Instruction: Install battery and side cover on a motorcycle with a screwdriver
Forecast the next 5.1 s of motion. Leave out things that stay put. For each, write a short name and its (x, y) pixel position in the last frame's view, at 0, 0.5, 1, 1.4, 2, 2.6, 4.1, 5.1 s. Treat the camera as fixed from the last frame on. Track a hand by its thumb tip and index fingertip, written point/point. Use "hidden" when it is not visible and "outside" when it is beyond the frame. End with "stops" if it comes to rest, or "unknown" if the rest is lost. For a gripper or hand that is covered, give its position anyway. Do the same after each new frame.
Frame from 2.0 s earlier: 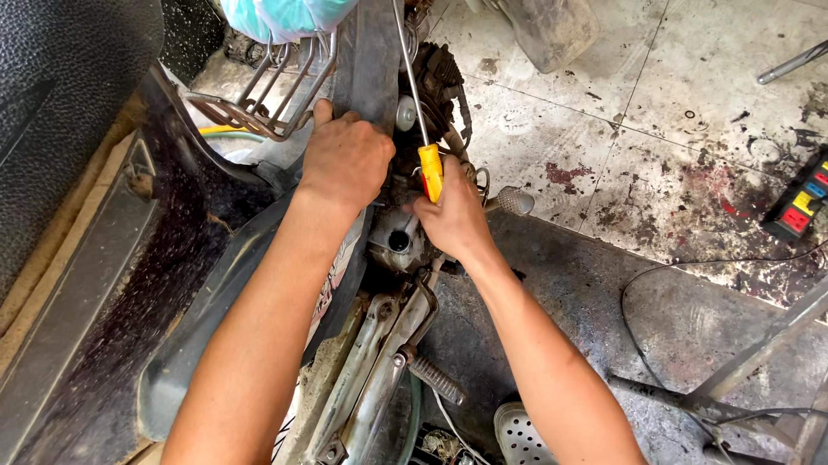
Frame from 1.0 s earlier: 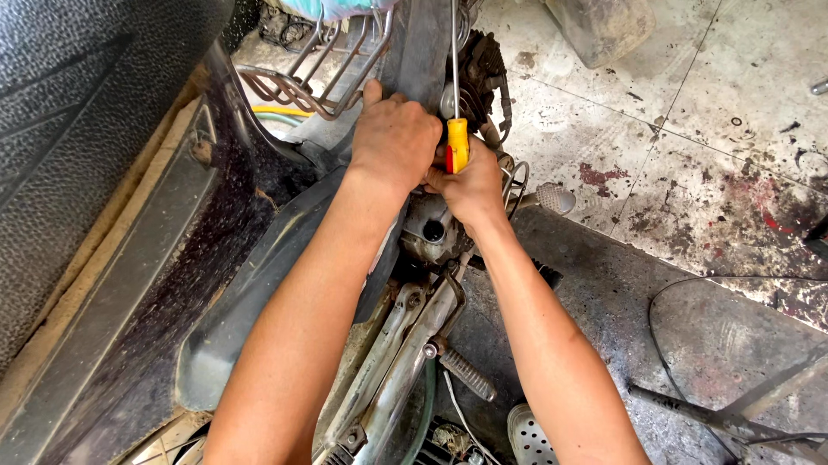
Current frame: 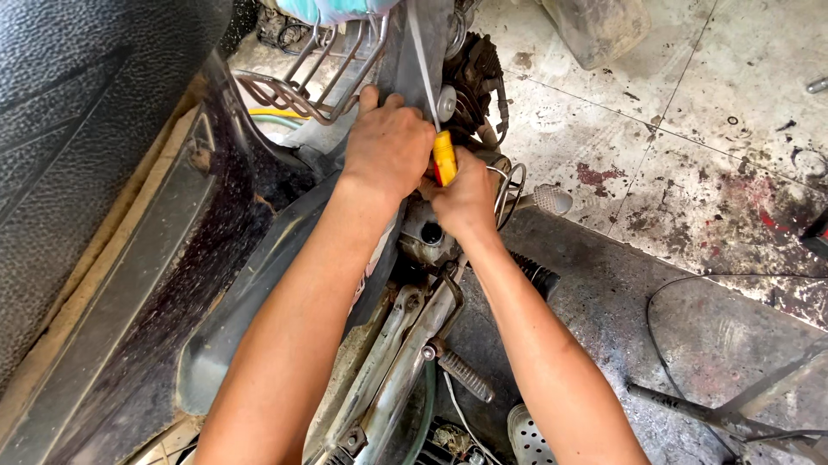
yellow and red handled screwdriver: (440, 134) (460, 124) (573, 205) (568, 226) (576, 221) (570, 219) (562, 184) (577, 187)
left hand: (411, 146)/(415, 152) (412, 138)/(414, 144) (419, 139)/(433, 148) (416, 132)/(433, 141) (415, 131)/(430, 140) (414, 132)/(431, 140) (402, 221)/(420, 135) (452, 205)/(439, 188)
right hand: (421, 184)/(439, 175) (445, 164)/(468, 142) (597, 228)/(578, 186) (592, 251)/(572, 212) (604, 248)/(582, 208) (605, 248)/(575, 211) (604, 187)/(566, 186) (612, 199)/(573, 174)

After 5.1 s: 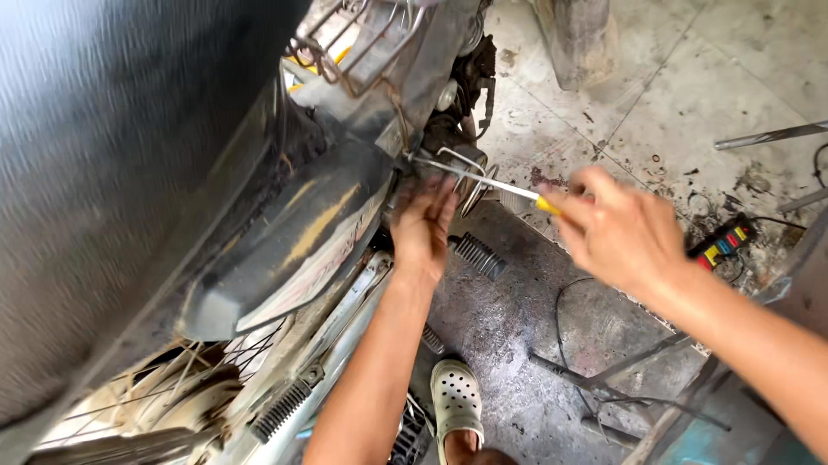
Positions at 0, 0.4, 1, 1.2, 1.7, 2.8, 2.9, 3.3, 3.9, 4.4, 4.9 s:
yellow and red handled screwdriver: (538, 199) (522, 204) (528, 197) (531, 201) (521, 212) (530, 193) (529, 207) (526, 216) (538, 192) (523, 210) (505, 186)
left hand: (436, 189)/(424, 171) (419, 160)/(409, 157) (415, 177)/(404, 167) (407, 180)/(404, 176) (459, 138)/(467, 123) (416, 153)/(416, 153) (414, 155)/(412, 158) (414, 152)/(414, 152) (409, 158)/(403, 167) stops
right hand: (560, 214)/(538, 188) (546, 236)/(537, 209) (555, 225)/(540, 211) (552, 215)/(534, 204) (539, 221)/(521, 216) (548, 219)/(541, 208) (544, 224)/(524, 212) (546, 247)/(527, 216) (556, 227)/(546, 188) (541, 225)/(521, 216) (512, 205)/(505, 180)

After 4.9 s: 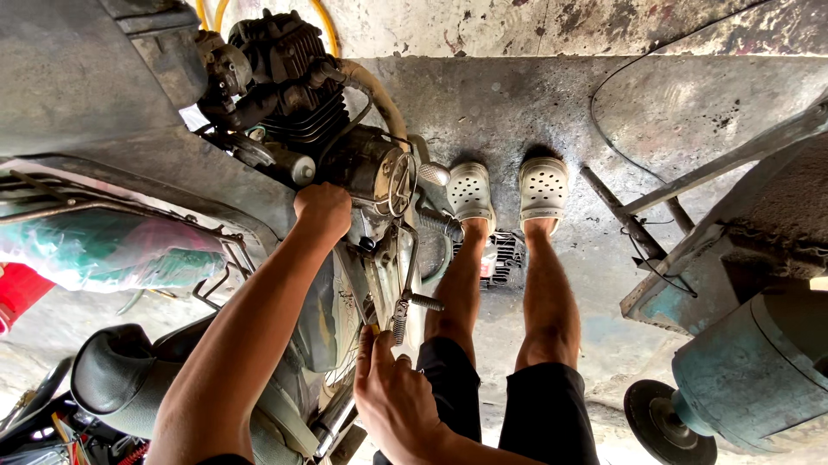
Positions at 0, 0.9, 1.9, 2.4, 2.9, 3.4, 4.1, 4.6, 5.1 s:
yellow and red handled screwdriver: (373, 325) (392, 247) (417, 242) (401, 247) (356, 248) (356, 236) stops
left hand: (330, 219)/(336, 221) (337, 207)/(334, 216) (331, 224)/(326, 228) (334, 223)/(323, 221) (337, 258)/(324, 248) (332, 259)/(319, 250) (324, 256)/(313, 248) (321, 245)/(313, 242) (321, 246)/(315, 243)
right hand: (376, 362)/(368, 326) (418, 261)/(415, 261) (440, 264)/(431, 248) (399, 275)/(404, 245) (346, 258)/(352, 248) (335, 238)/(347, 236) (335, 240)/(342, 240) stops

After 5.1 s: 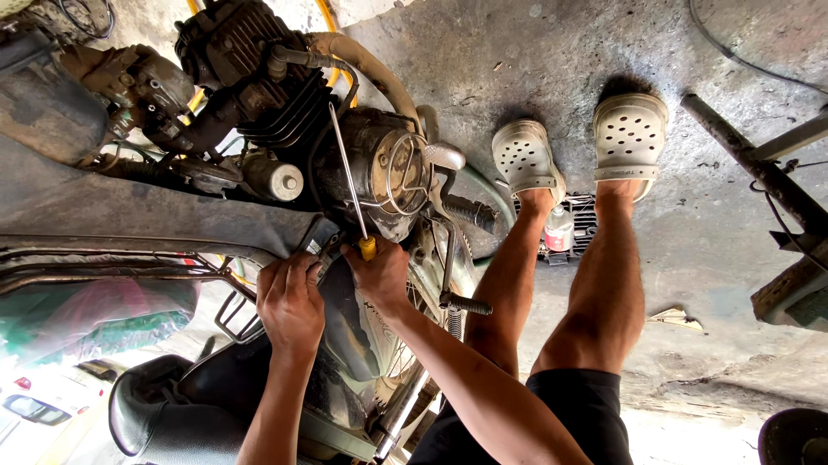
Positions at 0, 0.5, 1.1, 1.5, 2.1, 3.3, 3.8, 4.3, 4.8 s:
yellow and red handled screwdriver: (366, 240) (366, 243) (365, 237) (360, 237) (360, 238) (350, 227) (358, 229) (357, 226) (349, 224)
left hand: (320, 260)/(314, 257) (334, 250)/(326, 245) (327, 253)/(316, 248) (334, 258)/(318, 250) (342, 243)/(326, 236) (321, 242)/(320, 252) (324, 253)/(306, 262) (329, 257)/(313, 266) (329, 252)/(317, 261)
right hand: (339, 247)/(350, 246) (345, 251)/(352, 251) (343, 248)/(350, 256) (344, 250)/(351, 258) (344, 247)/(351, 255) (334, 240)/(346, 236) (325, 240)/(331, 234) (332, 244)/(339, 236) (323, 242)/(337, 232)

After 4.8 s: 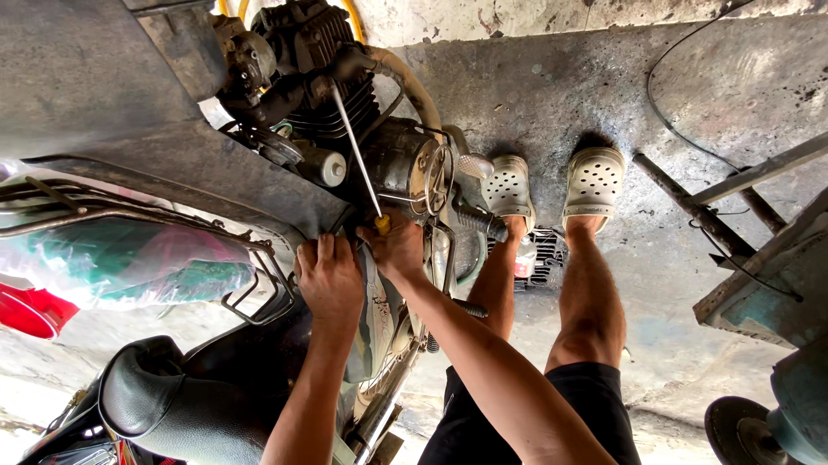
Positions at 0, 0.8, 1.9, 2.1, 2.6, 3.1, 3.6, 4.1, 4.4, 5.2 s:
yellow and red handled screwdriver: (380, 217) (495, 289) (465, 265) (471, 264) (468, 256) (470, 267) (469, 272) (472, 283) (472, 265) (477, 269)
left hand: (351, 244)/(341, 250) (381, 264)/(381, 252) (391, 230)/(386, 223) (391, 226)/(387, 221) (392, 229)/(389, 225) (386, 229)/(385, 228) (388, 228)/(387, 227) (387, 236)/(392, 233) (403, 236)/(408, 228) (401, 227)/(404, 224)
right hand: (354, 230)/(368, 223) (516, 316)/(487, 278) (486, 288)/(467, 259) (498, 299)/(480, 256) (482, 274)/(496, 270) (508, 290)/(503, 262) (515, 307)/(507, 273) (511, 280)/(524, 311) (516, 301)/(516, 265) (519, 306)/(517, 268)

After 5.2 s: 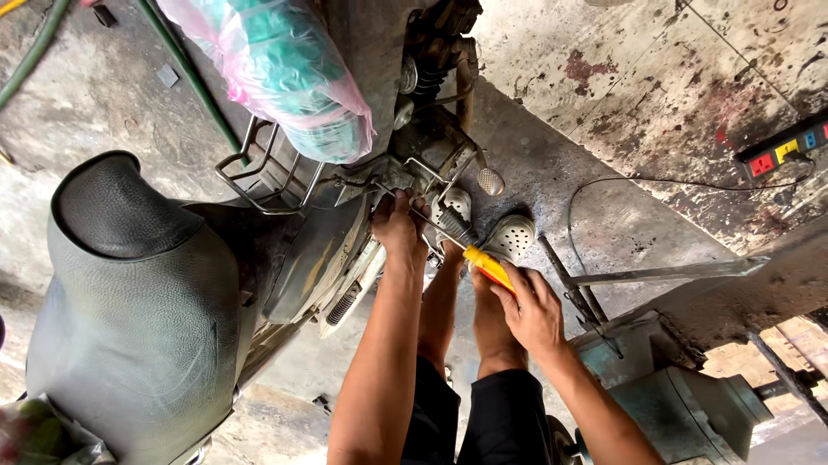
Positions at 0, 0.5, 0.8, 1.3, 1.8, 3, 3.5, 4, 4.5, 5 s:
yellow and red handled screwdriver: (468, 252) (461, 258) (467, 251) (458, 260) stops
left hand: (400, 191)/(399, 191) (397, 187)/(390, 189) (397, 187)/(387, 188) (389, 186)/(385, 186) (399, 202)/(408, 202) (394, 200)/(402, 210) (392, 193)/(400, 206) (388, 191)/(395, 204) (387, 186)/(396, 199) (395, 186)/(401, 197)
right hand: (489, 292)/(502, 264) (492, 275)/(490, 283) (480, 284)/(488, 257) (477, 271)/(476, 266) (477, 260)/(470, 288) (485, 271)/(472, 289) (490, 276)/(480, 267) (483, 271)/(477, 277) (477, 270)/(476, 275) (471, 275)/(466, 263)

